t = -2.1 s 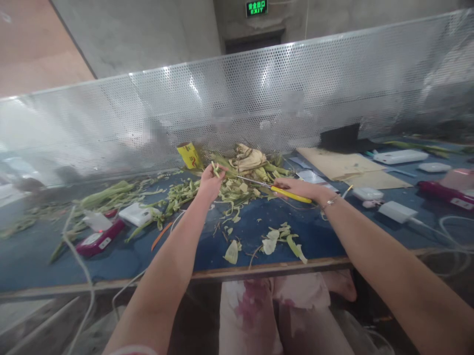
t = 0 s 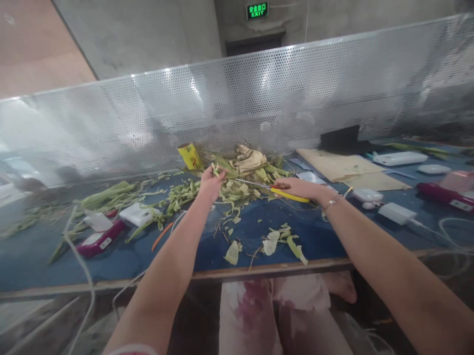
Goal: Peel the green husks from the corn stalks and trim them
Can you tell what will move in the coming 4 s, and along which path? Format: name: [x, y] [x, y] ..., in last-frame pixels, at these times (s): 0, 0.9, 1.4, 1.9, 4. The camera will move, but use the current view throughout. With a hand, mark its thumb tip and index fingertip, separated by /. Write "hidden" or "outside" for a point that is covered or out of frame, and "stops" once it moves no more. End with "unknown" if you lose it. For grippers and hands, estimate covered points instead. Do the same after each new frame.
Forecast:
green corn stalk piece: [221, 167] [233, 176] [220, 177] [181, 182] hidden
left hand: [227, 172]/[220, 170] [240, 175]/[237, 179] [225, 177]/[219, 179] [185, 178]/[188, 180] [239, 183]/[235, 184]
right hand: [276, 193]/[279, 194] [261, 195]/[259, 191] [261, 205]/[256, 199] [262, 207]/[258, 201] unknown

